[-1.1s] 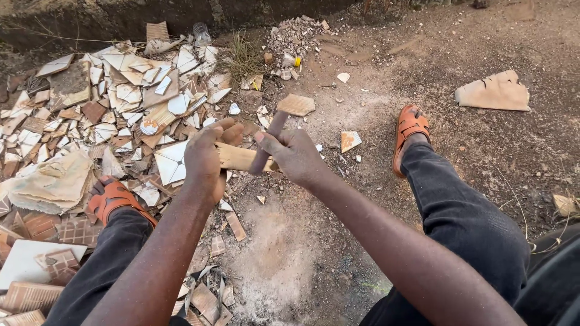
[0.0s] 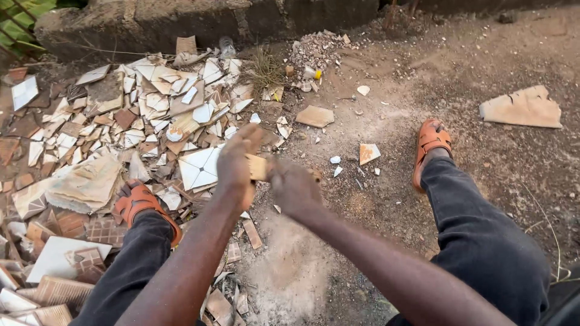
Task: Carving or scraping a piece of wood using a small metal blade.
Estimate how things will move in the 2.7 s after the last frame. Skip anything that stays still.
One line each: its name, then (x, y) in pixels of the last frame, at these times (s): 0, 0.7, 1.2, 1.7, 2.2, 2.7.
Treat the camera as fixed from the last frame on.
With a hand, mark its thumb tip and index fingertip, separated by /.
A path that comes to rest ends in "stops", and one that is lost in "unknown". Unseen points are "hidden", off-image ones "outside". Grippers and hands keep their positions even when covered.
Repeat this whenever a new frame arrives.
small metal blade: hidden (264, 162) (274, 160) (254, 184) (284, 174) (274, 181)
left hand: (245, 142)/(252, 124) (249, 138)/(252, 121) (242, 141)/(245, 122) (235, 144)/(239, 124) (255, 154)/(257, 126) (245, 153)/(244, 125)
right hand: (272, 162)/(268, 187) (259, 169)/(250, 159) (275, 164)/(266, 157) (263, 199)/(252, 179) (283, 168)/(279, 158) (279, 180)/(273, 173)

